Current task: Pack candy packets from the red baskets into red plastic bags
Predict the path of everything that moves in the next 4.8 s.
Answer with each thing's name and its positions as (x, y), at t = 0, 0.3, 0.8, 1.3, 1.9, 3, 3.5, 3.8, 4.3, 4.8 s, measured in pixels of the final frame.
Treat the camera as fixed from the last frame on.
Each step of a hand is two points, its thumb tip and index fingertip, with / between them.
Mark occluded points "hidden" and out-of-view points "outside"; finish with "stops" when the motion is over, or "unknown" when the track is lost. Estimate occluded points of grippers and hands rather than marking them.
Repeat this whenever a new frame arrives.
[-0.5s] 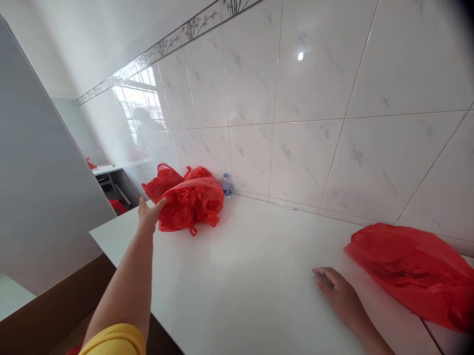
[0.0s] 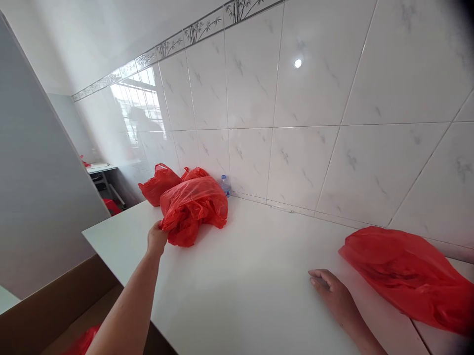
small red plastic bag holding spare bags: (407, 274) (407, 274) (407, 274) (407, 274) (412, 272) (303, 251) (303, 255) (305, 252) (304, 252) (294, 242)
large red plastic bag stuffed with bags: (193, 209) (196, 209) (215, 205) stops
left hand: (175, 224)/(173, 222) (195, 224)/(192, 220) (228, 216)/(223, 215) unknown
right hand: (314, 279)/(310, 275) (314, 279)/(310, 275) (317, 278)/(310, 274) (317, 279)/(311, 274) (364, 281)/(383, 263) (324, 279)/(321, 265) (317, 268)/(313, 260) (333, 262)/(333, 262) (332, 268)/(334, 268) (325, 279)/(313, 272)

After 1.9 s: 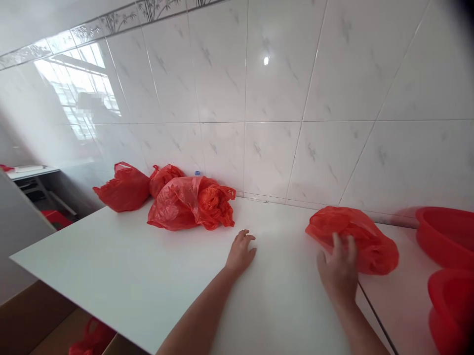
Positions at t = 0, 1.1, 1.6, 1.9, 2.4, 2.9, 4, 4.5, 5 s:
small red plastic bag holding spare bags: (353, 238) (276, 236) (277, 240) (278, 237) (276, 237) (268, 230) (266, 211) (262, 205) (260, 208)
empty red plastic bag: hidden hidden hidden hidden hidden (289, 257) (287, 266) (291, 267) (291, 332)
left hand: (251, 250)/(255, 241) (261, 256)/(258, 229) (262, 259)/(264, 236) (264, 254)/(262, 233) (276, 251)/(277, 235) (273, 243)/(271, 227) (269, 220)/(267, 211) (273, 223)/(273, 218) (291, 288)/(289, 267)
right hand: (322, 252)/(335, 235) (293, 257)/(291, 245) (288, 248)/(284, 243) (300, 241)/(300, 241) (299, 246)/(300, 245) (294, 257)/(285, 252) (324, 281)/(326, 298) (329, 266)/(330, 282) (320, 273)/(319, 277)

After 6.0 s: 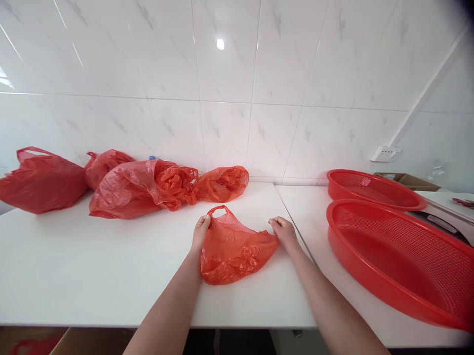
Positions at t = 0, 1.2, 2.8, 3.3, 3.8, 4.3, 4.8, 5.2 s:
empty red plastic bag: (233, 249) (243, 230) (238, 229) (253, 226) (241, 227) (236, 228) (231, 224) (237, 226)
left hand: (212, 216)/(212, 222) (213, 204)/(209, 208) unknown
right hand: (271, 221)/(272, 228) (262, 228)/(260, 227) (243, 240)/(238, 238) (249, 223)/(252, 230) (241, 244)/(239, 241) (254, 224)/(250, 224) (251, 245)/(242, 228) (254, 224)/(249, 225)

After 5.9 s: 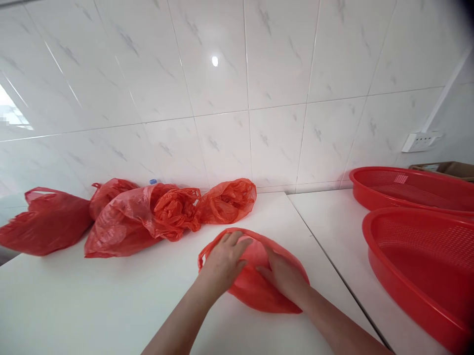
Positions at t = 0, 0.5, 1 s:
empty red plastic bag: (256, 269) (254, 267) (247, 258)
left hand: (241, 262)/(254, 244) (234, 273)/(238, 240) (235, 258)/(231, 238)
right hand: (262, 266)/(259, 241) (276, 239)/(271, 236) (270, 247)/(264, 244)

